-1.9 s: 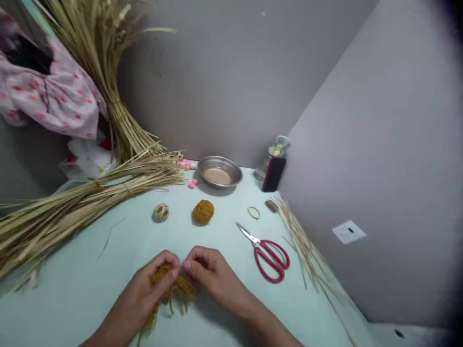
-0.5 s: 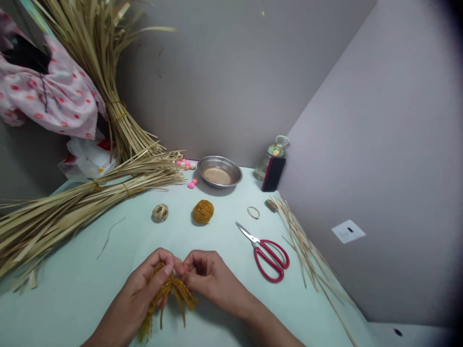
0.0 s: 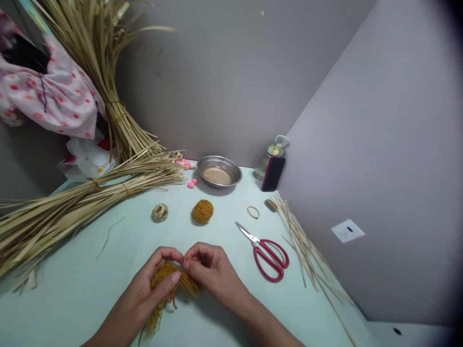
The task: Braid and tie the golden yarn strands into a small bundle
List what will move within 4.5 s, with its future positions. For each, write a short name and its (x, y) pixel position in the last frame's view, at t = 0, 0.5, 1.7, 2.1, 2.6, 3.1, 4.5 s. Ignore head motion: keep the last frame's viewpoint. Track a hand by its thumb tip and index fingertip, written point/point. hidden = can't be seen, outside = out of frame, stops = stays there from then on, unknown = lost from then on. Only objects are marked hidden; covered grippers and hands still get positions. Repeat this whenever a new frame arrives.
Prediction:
golden yarn bundle: (170, 273) (170, 271) (166, 279) (160, 271) (165, 273) (166, 276) (169, 282)
left hand: (180, 267)/(181, 260) (178, 257)/(178, 267) (182, 283)/(183, 274) (179, 268)/(173, 270) (179, 262)/(177, 269) (184, 267)/(179, 276) (179, 256)/(175, 269)
right hand: (181, 262)/(185, 268) (174, 278)/(183, 260) (165, 287)/(180, 274) (175, 268)/(186, 264) (184, 264)/(179, 268) (177, 271)/(181, 262) (215, 238)/(212, 237)

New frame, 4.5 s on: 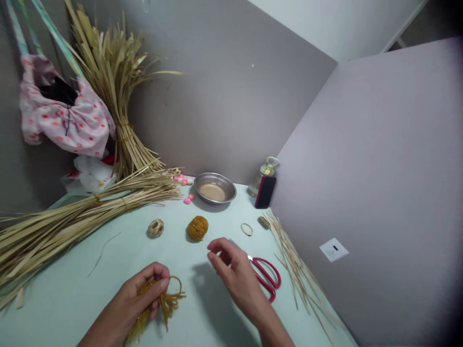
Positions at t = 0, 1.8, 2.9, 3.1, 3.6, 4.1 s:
golden yarn bundle: (162, 300) (157, 292) (161, 298) (160, 300) (165, 310) (166, 313)
red-handled scissors: (259, 269) (208, 307) (246, 272) stops
left hand: (173, 272)/(169, 286) (164, 267)/(164, 281) (176, 280)/(177, 289) (175, 279)/(176, 292) (181, 285)/(175, 302) (178, 282)/(175, 301)
right hand: (209, 254)/(206, 253) (212, 307)/(204, 291) (179, 282)/(183, 289) (178, 291)/(180, 290) (179, 296)/(181, 293) (178, 304)/(179, 297)

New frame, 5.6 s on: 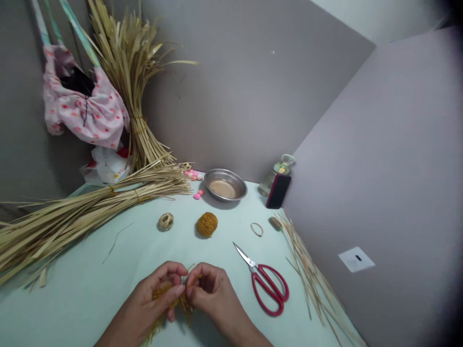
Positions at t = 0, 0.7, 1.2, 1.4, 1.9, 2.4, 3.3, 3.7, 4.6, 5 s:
golden yarn bundle: (172, 296) (172, 307) (174, 311) (173, 311) (170, 303) (172, 299) (175, 308) (174, 307) (173, 305) (174, 300)
left hand: (187, 280)/(185, 279) (187, 284)/(182, 296) (188, 283)/(184, 298) (188, 286)/(182, 300) (180, 270)/(177, 289) (181, 271)/(178, 278) (188, 282)/(183, 298) (186, 276)/(182, 297) (182, 278)/(178, 296) (181, 274)/(177, 289)

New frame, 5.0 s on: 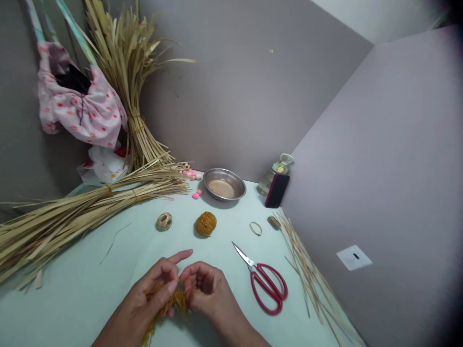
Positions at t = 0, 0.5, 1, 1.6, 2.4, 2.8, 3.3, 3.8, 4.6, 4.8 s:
golden yarn bundle: (172, 300) (169, 300) (172, 301) (170, 294) (170, 294) (166, 289) (169, 280) (176, 274) stops
left hand: (179, 274)/(176, 289) (181, 277)/(182, 287) (185, 280)/(185, 288) (181, 272)/(181, 283) (186, 290)/(183, 283) (154, 253)/(173, 264) (144, 245)/(163, 253) (133, 240)/(150, 240) (168, 276)/(171, 275) (168, 274)/(171, 280)
right hand: (183, 295)/(182, 284) (183, 299)/(181, 296) (187, 281)/(192, 281) (178, 294)/(187, 284) (178, 290)/(186, 289) (188, 285)/(191, 282) (194, 276)/(199, 272) (196, 272)/(203, 268) (192, 279)/(197, 275) (188, 281)/(192, 277)

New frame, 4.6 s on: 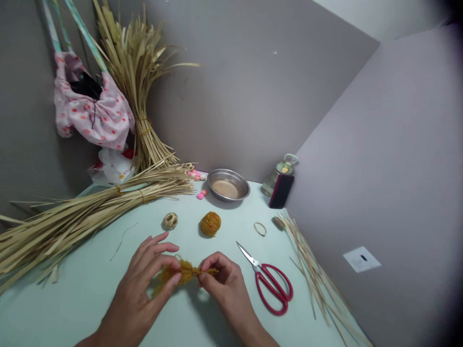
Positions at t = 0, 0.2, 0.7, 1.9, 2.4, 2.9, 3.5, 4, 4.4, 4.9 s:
golden yarn bundle: (184, 273) (183, 275) (180, 285) (177, 288) (179, 299) (183, 299) (181, 302) (182, 299) stops
left hand: (176, 273)/(178, 273) (176, 272)/(178, 278) (179, 267)/(176, 258) (185, 268)/(183, 280) (194, 285)/(190, 299) (191, 281)/(189, 287) (191, 286)/(187, 296) (186, 273)/(182, 286) (185, 271)/(179, 287) (188, 274)/(184, 288)
right hand: (198, 277)/(203, 273) (195, 278)/(199, 275) (189, 286)/(191, 283) (183, 293)/(190, 290) (195, 277)/(197, 304) (192, 281)/(194, 285) (194, 294)/(193, 292) (189, 292)/(194, 290) (190, 290)/(196, 289) (198, 273)/(193, 274)

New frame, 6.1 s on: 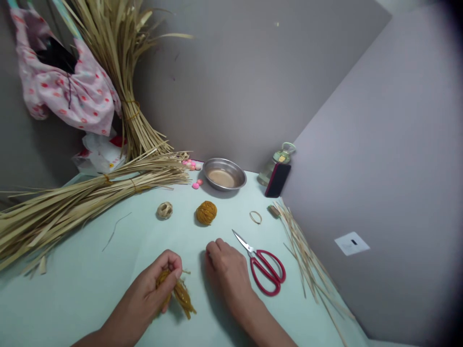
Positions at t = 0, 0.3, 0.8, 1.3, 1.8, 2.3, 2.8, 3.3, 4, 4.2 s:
left hand: (181, 265)/(177, 281) (188, 266)/(181, 282) (186, 263)/(184, 276) (189, 268)/(183, 282) (182, 261)/(177, 280) (181, 262)/(178, 277) (180, 261)/(179, 273) (186, 261)/(182, 271) stops
right hand: (213, 255)/(208, 260) (185, 271)/(185, 279) (188, 268)/(190, 272) (184, 274)/(187, 275) (185, 278)/(186, 279) (187, 279)/(188, 279) (187, 268)/(192, 271) (186, 271)/(193, 268) (185, 287)/(186, 285) (191, 272)/(190, 278)

